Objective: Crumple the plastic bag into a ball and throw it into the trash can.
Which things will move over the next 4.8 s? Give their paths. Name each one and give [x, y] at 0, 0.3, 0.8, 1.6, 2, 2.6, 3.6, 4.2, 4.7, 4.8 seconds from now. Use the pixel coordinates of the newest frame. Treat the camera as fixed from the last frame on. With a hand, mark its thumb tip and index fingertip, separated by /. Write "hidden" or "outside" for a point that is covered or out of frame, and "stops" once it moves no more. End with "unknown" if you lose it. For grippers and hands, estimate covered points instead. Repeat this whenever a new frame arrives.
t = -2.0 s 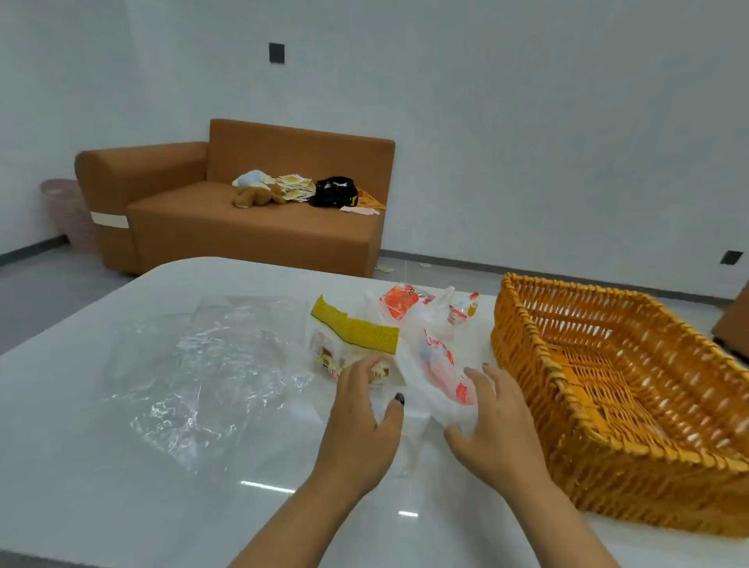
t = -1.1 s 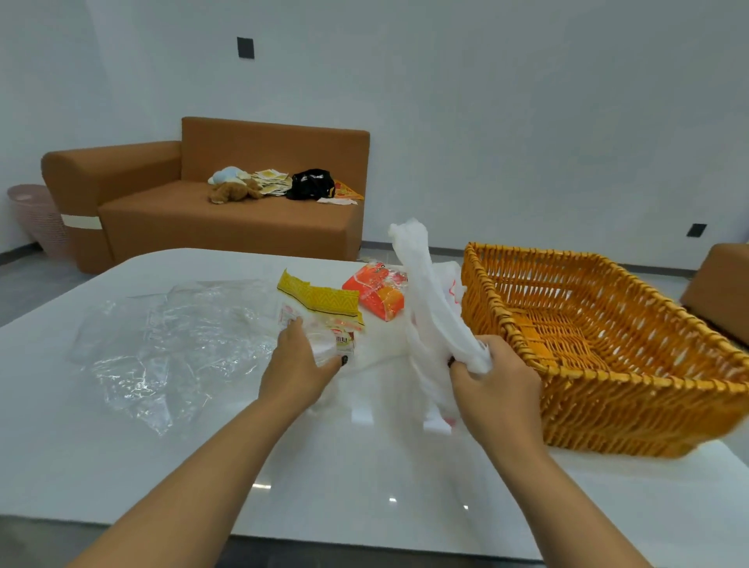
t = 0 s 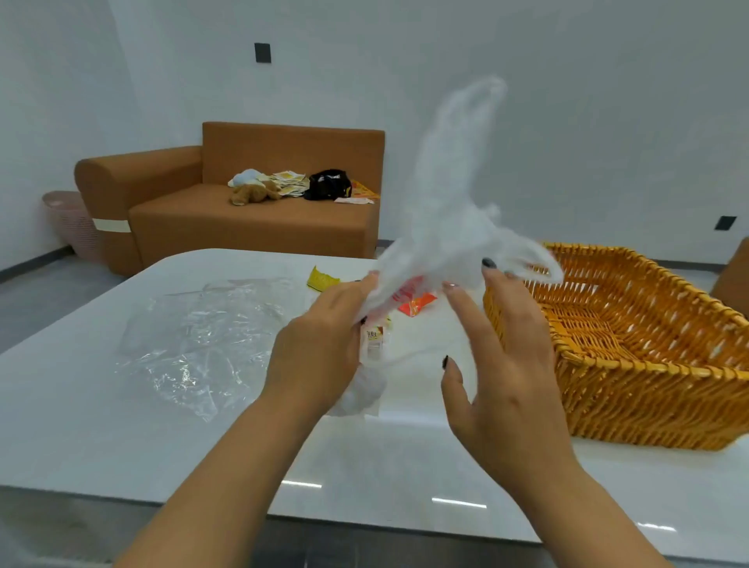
white plastic bag with red print: [439, 228] [524, 304] [412, 255] [417, 417] [402, 432] [413, 435] [414, 425] [404, 435] [411, 416] [413, 411]
left hand: [361, 319]/[375, 274] [419, 349]/[420, 305] [412, 318]/[381, 255] [420, 385]/[428, 360] [388, 322]/[422, 349] [426, 349]/[424, 330] [417, 351]/[418, 329] [402, 338]/[416, 410] [411, 350]/[419, 356] [411, 345]/[424, 366]
right hand: [454, 360]/[456, 279] [459, 349]/[455, 322] [487, 287]/[488, 290] [459, 349]/[468, 294] [463, 366]/[444, 340] [447, 373]/[455, 326] [453, 359]/[452, 335] [448, 375]/[446, 353] [453, 358]/[448, 341] [452, 359]/[459, 335]

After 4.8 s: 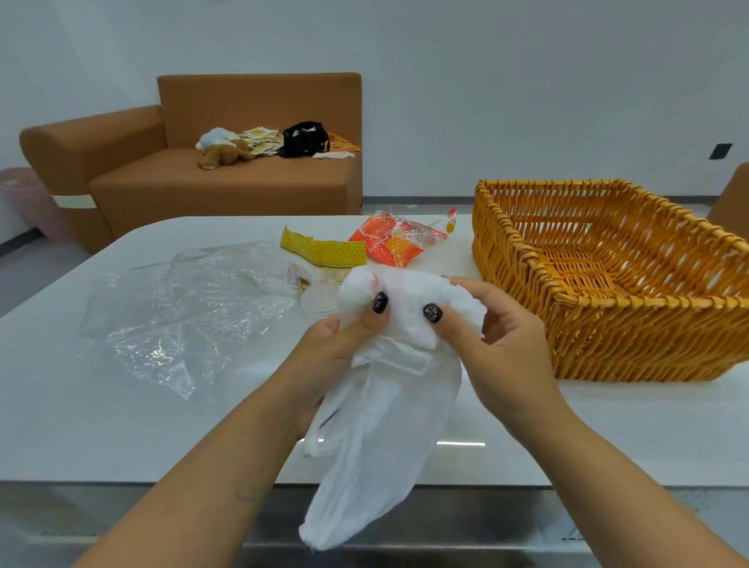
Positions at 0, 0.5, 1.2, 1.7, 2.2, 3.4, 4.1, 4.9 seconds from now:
white plastic bag with red print: [392, 369] [377, 329] [399, 317] [385, 320] [184, 401] outside outside outside
left hand: [385, 299]/[404, 321] [360, 282]/[375, 299] [380, 307]/[381, 266] [370, 318]/[393, 299] [244, 372]/[233, 326] outside outside outside
right hand: [431, 310]/[438, 284] [411, 364]/[399, 305] [415, 307]/[441, 268] [405, 317]/[418, 299] [279, 367]/[280, 316] outside outside outside

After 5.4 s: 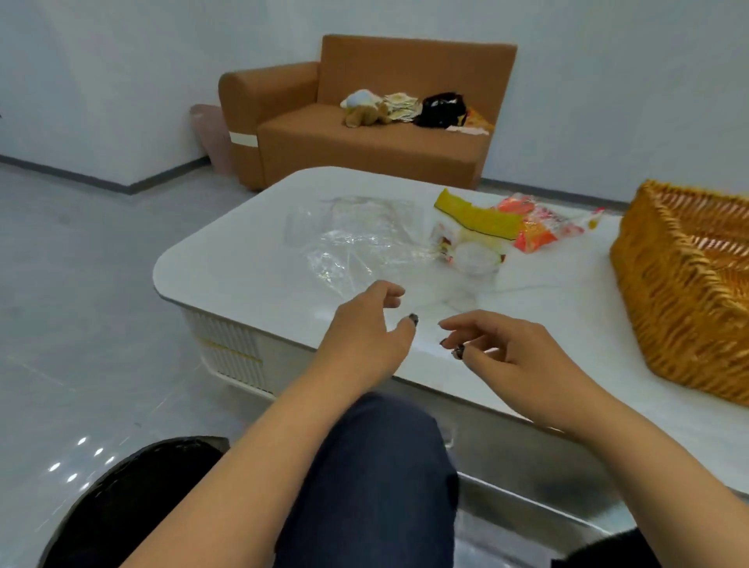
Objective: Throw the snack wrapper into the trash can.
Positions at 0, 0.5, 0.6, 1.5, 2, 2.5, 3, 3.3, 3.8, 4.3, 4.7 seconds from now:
yellow and clear snack wrapper: [474, 230] [474, 230] [474, 230] [464, 244] [488, 231] [554, 245] [521, 257] [526, 249] [527, 250] [513, 277] [503, 293]
small clear plastic jar: [470, 275] [470, 275] [467, 277] [533, 301] [527, 323] [570, 303] stops
left hand: [411, 312]/[403, 284] [505, 269]/[462, 219] [505, 278]/[467, 230] [508, 242]/[500, 191] [489, 235]/[482, 228] [550, 261]/[548, 251] [538, 204]/[549, 209] [527, 244]/[535, 225] [529, 230]/[528, 233] [538, 196]/[561, 223] [532, 230]/[541, 216]
right hand: [463, 345]/[435, 328] [548, 314]/[543, 295] [539, 314]/[535, 295] [505, 326]/[553, 277] [489, 349]/[533, 298] [592, 260]/[623, 240] [617, 288]/[590, 268] [617, 280]/[629, 226] [590, 273]/[601, 243] [562, 299]/[549, 262] [569, 329]/[560, 264]

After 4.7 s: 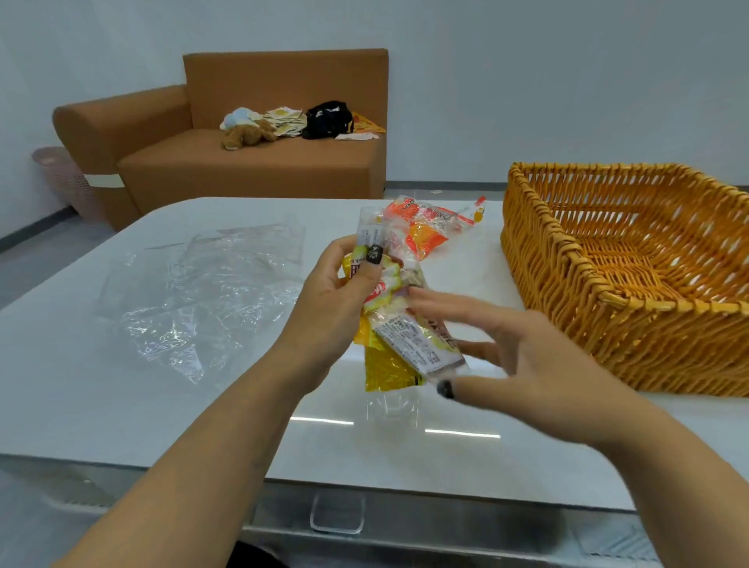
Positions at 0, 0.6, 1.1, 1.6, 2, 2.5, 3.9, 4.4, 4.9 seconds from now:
yellow and clear snack wrapper: [392, 316] [426, 372] [440, 332] [410, 320] [409, 311] [342, 365] outside outside outside
left hand: [375, 250]/[381, 232] [446, 314]/[453, 281] [450, 333]/[449, 331] [418, 307]/[419, 312] [401, 309]/[405, 301] [303, 327]/[334, 342] outside outside outside
right hand: [433, 383]/[405, 295] [474, 296]/[450, 290] [504, 276]/[503, 258] [458, 303]/[444, 268] [466, 284]/[427, 278] [388, 324]/[387, 290] outside outside outside

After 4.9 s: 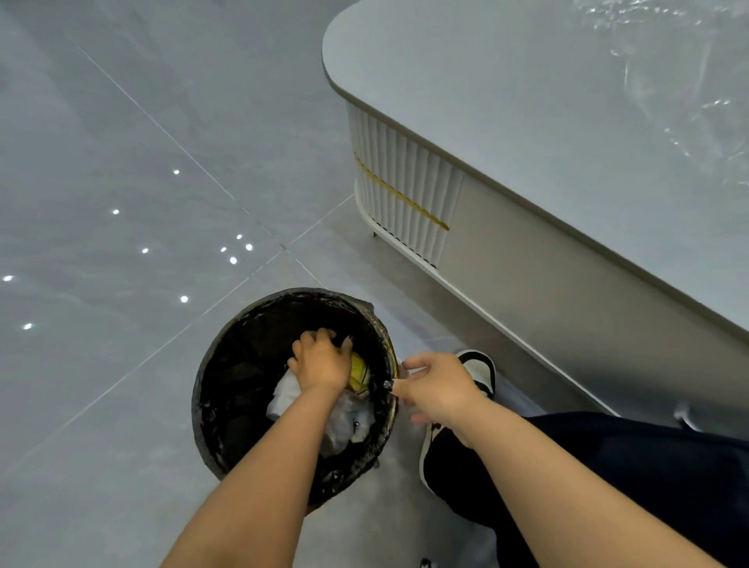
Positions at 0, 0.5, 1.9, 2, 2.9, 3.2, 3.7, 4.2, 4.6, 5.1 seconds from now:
yellow and clear snack wrapper: [353, 375] [350, 399] hidden hidden hidden hidden hidden hidden hidden hidden
left hand: [346, 338]/[332, 335] [360, 292]/[364, 304] outside outside unknown
right hand: [388, 384]/[400, 370] [541, 351]/[534, 325] outside outside unknown

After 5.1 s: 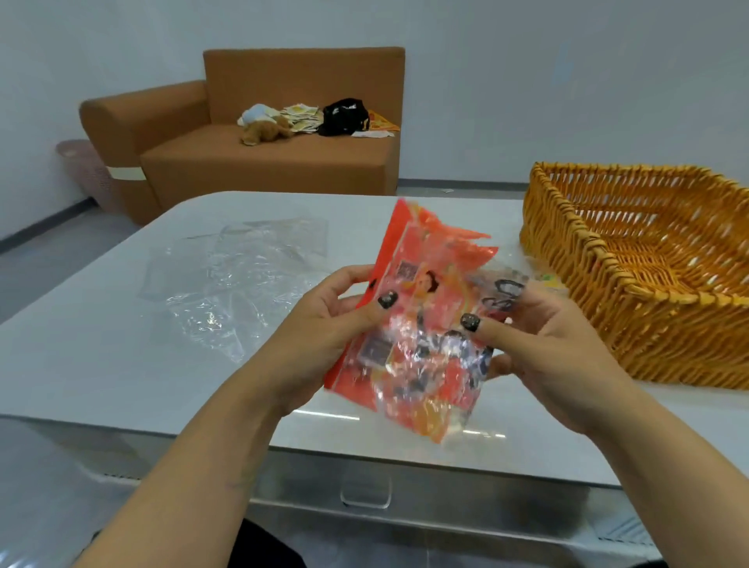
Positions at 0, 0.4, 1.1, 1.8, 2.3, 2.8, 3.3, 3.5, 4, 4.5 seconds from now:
red-orange and clear snack wrapper: [419, 326] [434, 302] [350, 227] [466, 285] [508, 260] [422, 321] [445, 327] [438, 336] [356, 361] [120, 478]
left hand: [393, 304]/[400, 275] [366, 255]/[410, 282] [337, 241]/[325, 223] [429, 294]/[424, 261] [463, 302]/[488, 313] [386, 266]/[433, 294] [417, 311]/[445, 318] [422, 320]/[439, 316] [327, 357]/[342, 322] [88, 487]/[82, 423]
right hand: [467, 318]/[455, 282] [480, 306]/[482, 257] [574, 317]/[578, 286] [505, 285]/[499, 244] [544, 260]/[564, 213] [433, 363]/[407, 338] [456, 313]/[475, 284] [448, 313]/[464, 287] [394, 349]/[391, 321] [157, 477]/[147, 429]

